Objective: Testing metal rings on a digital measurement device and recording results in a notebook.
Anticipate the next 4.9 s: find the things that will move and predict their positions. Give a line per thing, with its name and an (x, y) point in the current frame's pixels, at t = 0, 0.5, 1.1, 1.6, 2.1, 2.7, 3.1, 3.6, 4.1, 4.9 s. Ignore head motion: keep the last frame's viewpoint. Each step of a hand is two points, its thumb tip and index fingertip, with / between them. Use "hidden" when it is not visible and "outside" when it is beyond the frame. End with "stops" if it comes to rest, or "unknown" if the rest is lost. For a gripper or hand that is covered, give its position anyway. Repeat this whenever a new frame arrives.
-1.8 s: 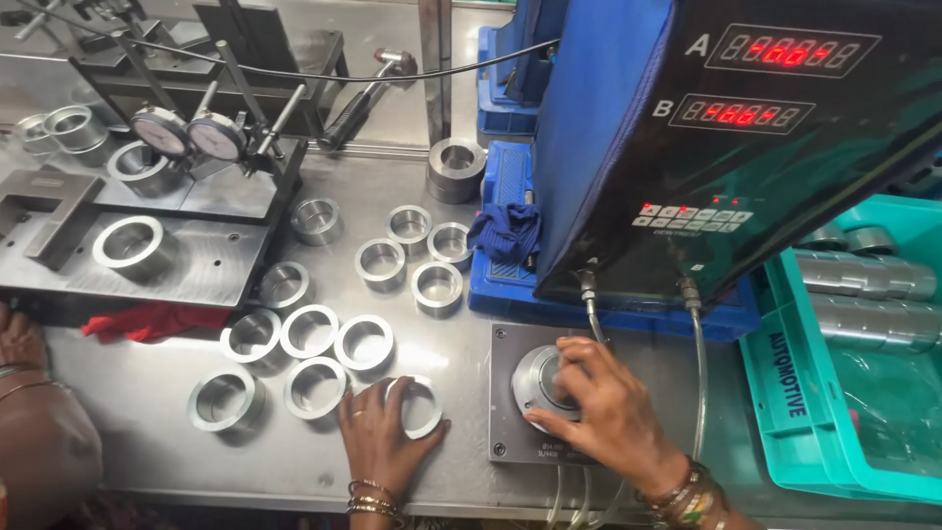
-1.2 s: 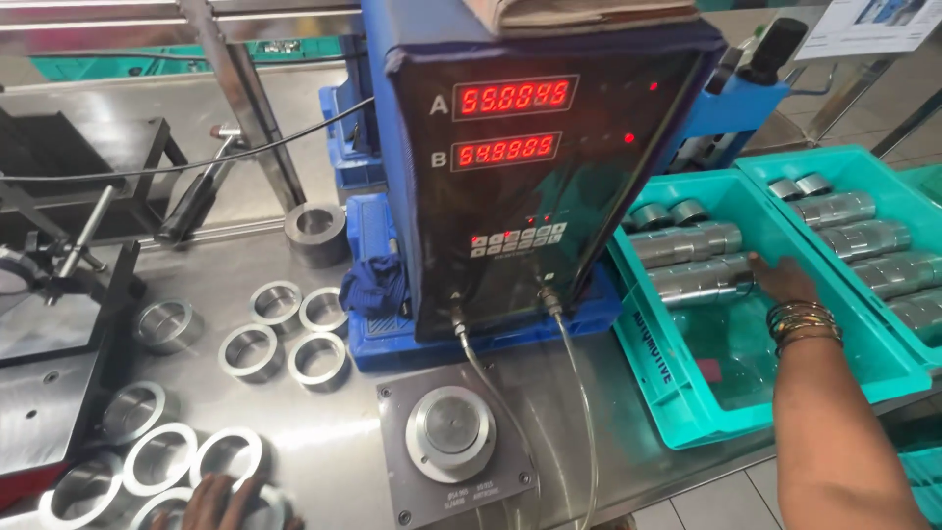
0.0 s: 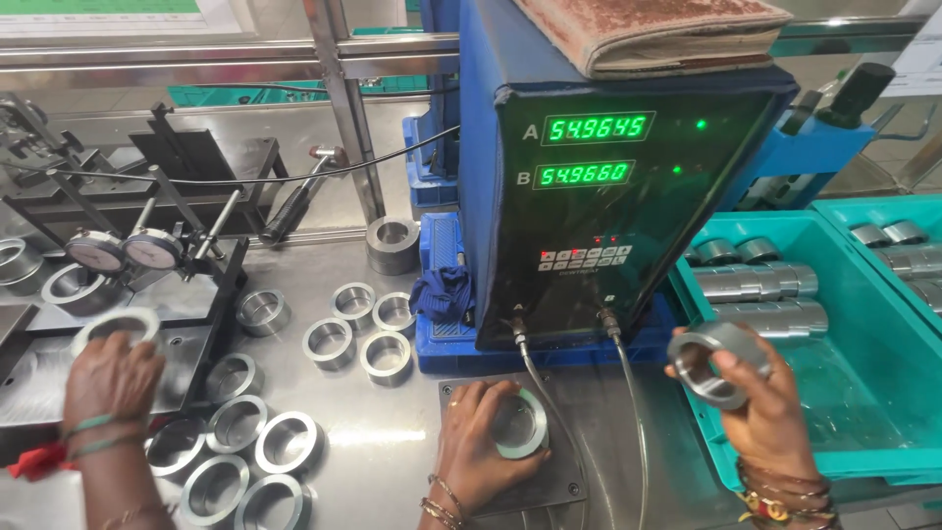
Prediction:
machined steel ring: (515, 423) (365, 435) (334, 421) (275, 387) stops
machined steel ring: (717, 364) (489, 426) (506, 424) (505, 415) (511, 417) (369, 445) (361, 467) (324, 441) (281, 437) (281, 437)
machined steel ring: hidden hidden hidden hidden (764, 327) (494, 413) (496, 425) (505, 426) (500, 421) (503, 395)
left hand: (542, 456)/(515, 390) (405, 433)/(363, 408) (396, 435)/(356, 405) (538, 445)/(503, 383) (536, 454)/(512, 381) (405, 453)/(364, 423) (397, 477)/(365, 434) (361, 471)/(338, 421) (373, 373)/(368, 339) (533, 428)/(499, 360)
right hand: (728, 353)/(710, 328) (475, 450)/(492, 428) (775, 271)/(804, 274) (784, 301)/(812, 324) (790, 315)/(791, 297) (478, 447)/(496, 421) (478, 457)/(493, 430) (731, 252)/(751, 260) (757, 296)/(781, 320) (618, 387)/(630, 358)

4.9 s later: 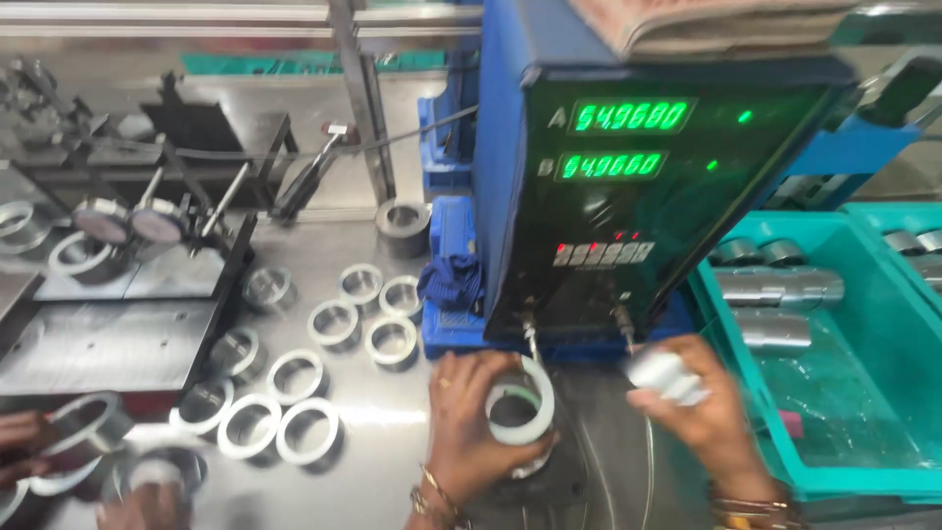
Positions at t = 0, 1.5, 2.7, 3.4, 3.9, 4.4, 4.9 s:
machined steel ring: (517, 400) (325, 400) stops
machined steel ring: (665, 377) (511, 438) (338, 492) (218, 516) stops
machined steel ring: hidden (788, 328) (458, 432) (486, 432) (497, 447) (413, 437) (348, 474)
machined steel ring: hidden hidden hidden hidden (824, 325) (532, 420) (491, 433)
left hand: (547, 436)/(514, 364) (522, 486)/(526, 413) (379, 498)/(336, 470) (543, 473)/(497, 393) (541, 474)/(512, 396) (497, 434)/(449, 373) (395, 487)/(352, 439)
right hand: (637, 398)/(650, 368) (780, 304)/(802, 324) (481, 458)/(503, 421) (731, 297)/(750, 320) (856, 305)/(855, 306) (520, 445)/(527, 409) (546, 386)/(570, 372)

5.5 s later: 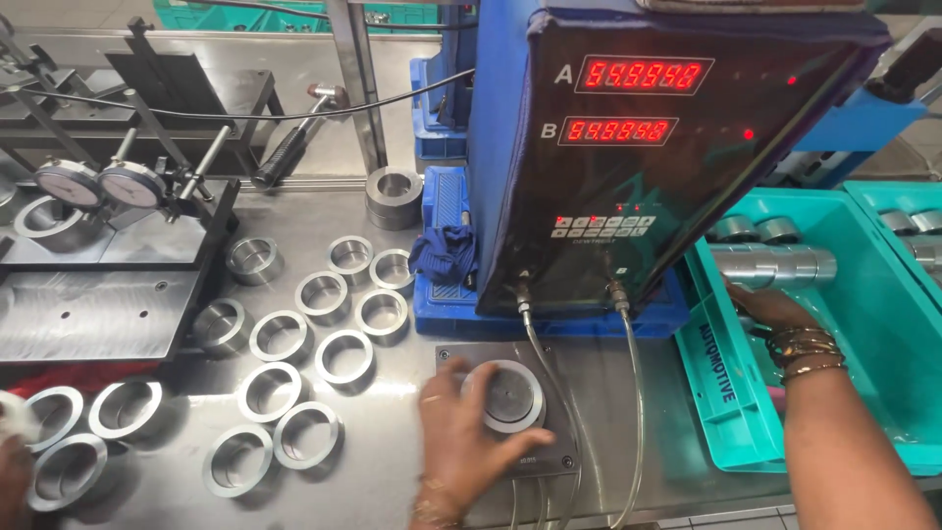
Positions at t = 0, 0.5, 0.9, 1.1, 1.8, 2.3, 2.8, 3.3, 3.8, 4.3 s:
machined steel ring: (505, 397) (515, 401) (475, 377) (387, 384) (355, 395) (309, 356) stops
machined steel ring: hidden (777, 309) (560, 371) (505, 388) (505, 400) (510, 393) (518, 399) (410, 390) (361, 459) (347, 401)
machined steel ring: hidden hidden hidden hidden hidden (754, 283) (756, 337) (514, 386) (503, 402) (503, 402)
left hand: (543, 430)/(492, 365) (543, 440)/(516, 363) (518, 409)/(476, 343) (434, 402)/(388, 357) (392, 401)/(346, 377) (557, 431)/(508, 354) (542, 438)/(520, 363) (451, 410)/(403, 364) (398, 472)/(362, 427) (393, 409)/(347, 373)
right hand: (721, 278)/(727, 305) (801, 293)/(805, 288) (530, 399)/(556, 359) (476, 424)/(505, 407) (747, 286)/(752, 274) (770, 255)/(755, 262) (759, 325)/(756, 310) (491, 424)/(513, 396) (599, 311)/(619, 315) (714, 261)/(711, 240)

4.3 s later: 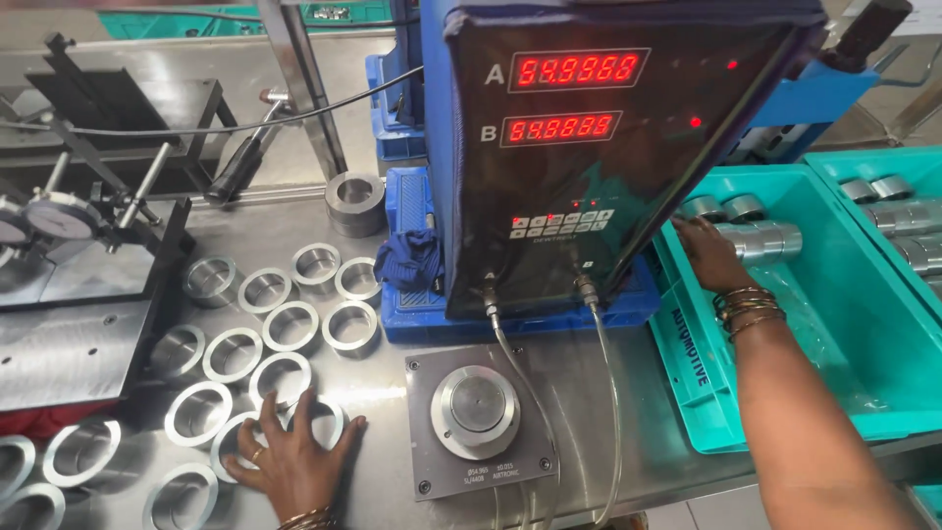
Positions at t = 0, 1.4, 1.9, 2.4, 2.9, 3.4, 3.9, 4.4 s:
machined steel ring: (316, 424) (297, 428) stops
machined steel ring: (475, 405) (453, 392) (306, 519) (273, 494) stops
machined steel ring: hidden (548, 376) (456, 403) (476, 407) (485, 407) (487, 404) (333, 512) (340, 475)
machined steel ring: hidden hidden hidden hidden (705, 247) (729, 249) (752, 250) (469, 410)
left hand: (364, 427)/(312, 396) (492, 422)/(444, 354) (349, 522)/(293, 484) (407, 436)/(357, 407) (486, 459)/(481, 385) (518, 432)/(486, 361) (379, 517)/(329, 469) (387, 474)/(333, 439)
right hand: (672, 241)/(668, 220) (517, 408)/(531, 373) (436, 446)/(458, 415) (702, 241)/(708, 217) (689, 255)/(698, 244) (684, 259)/(702, 261) (721, 274)/(722, 270) (446, 440)/(475, 423)

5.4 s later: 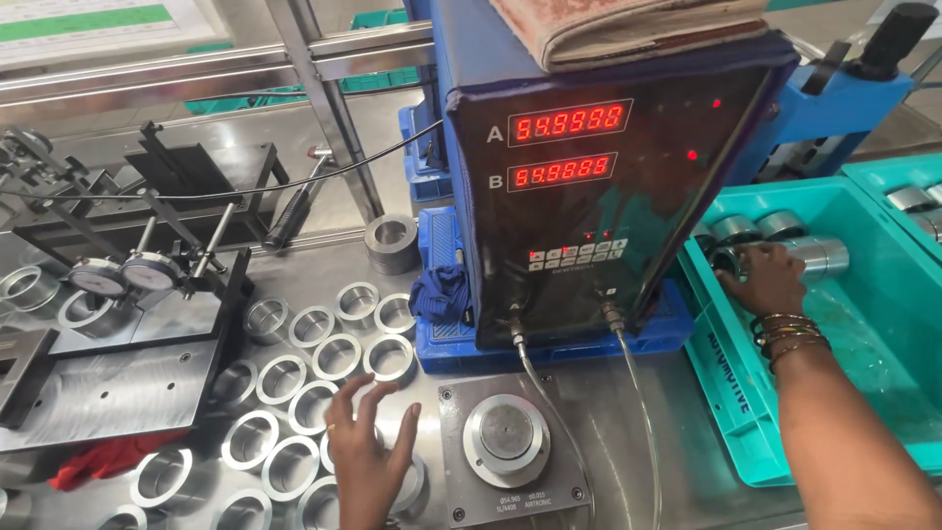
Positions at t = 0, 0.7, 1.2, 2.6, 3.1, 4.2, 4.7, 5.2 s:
machined steel ring: (506, 434) (508, 428) (505, 414) (398, 400) stops
machined steel ring: (732, 262) (740, 270) hidden (510, 425) (513, 437) (518, 433) (242, 471) (153, 514)
left hand: (415, 413)/(391, 388) (528, 480)/(479, 397) (530, 448)/(501, 382) (425, 414)/(394, 398) (500, 444)/(460, 406) (545, 457)/(516, 397) (318, 453)/(260, 436) (197, 481)/(151, 498)
right hand: (717, 278)/(741, 249) (726, 284)/(759, 264) (723, 291)/(744, 285) (492, 459)/(510, 423) (655, 285)/(661, 308) (755, 281)/(793, 258) unknown

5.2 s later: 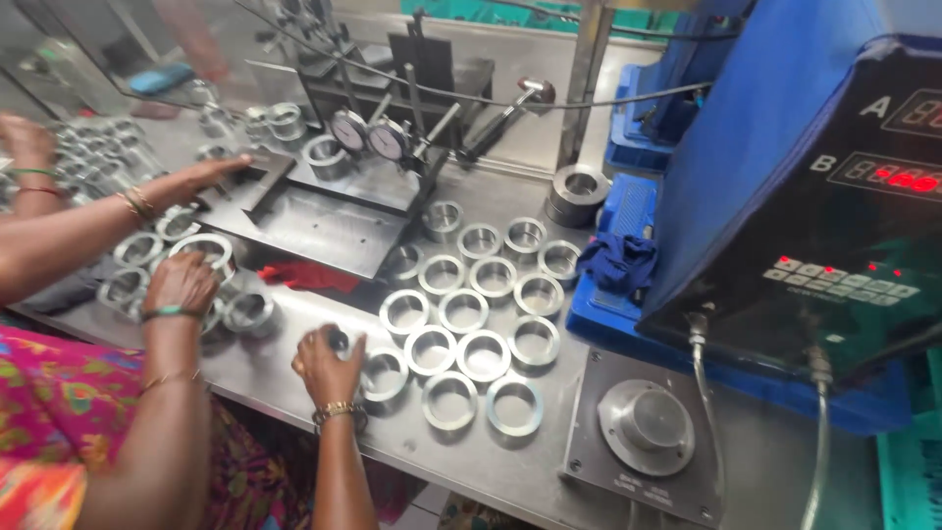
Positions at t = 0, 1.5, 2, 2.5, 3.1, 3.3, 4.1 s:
machined steel ring: (430, 350) (359, 335) (327, 330) (327, 330) hidden hidden hidden
machined steel ring: (462, 311) (405, 312) (383, 301) stops
machined steel ring: (483, 355) (405, 361) (373, 349) stops
machined steel ring: (514, 405) (410, 417) (382, 404) stops
machined steel ring: (339, 346) (237, 364) (237, 364) (237, 364) hidden hidden hidden
machined steel ring: hidden hidden (645, 451) (702, 467) (587, 372) (479, 380) (511, 358)
left hand: (364, 336)/(328, 331) (405, 406)/(398, 358) (638, 468)/(627, 404) (682, 505)/(670, 406) (591, 395)/(555, 333) (502, 391)/(466, 354) (674, 492)/(671, 415)

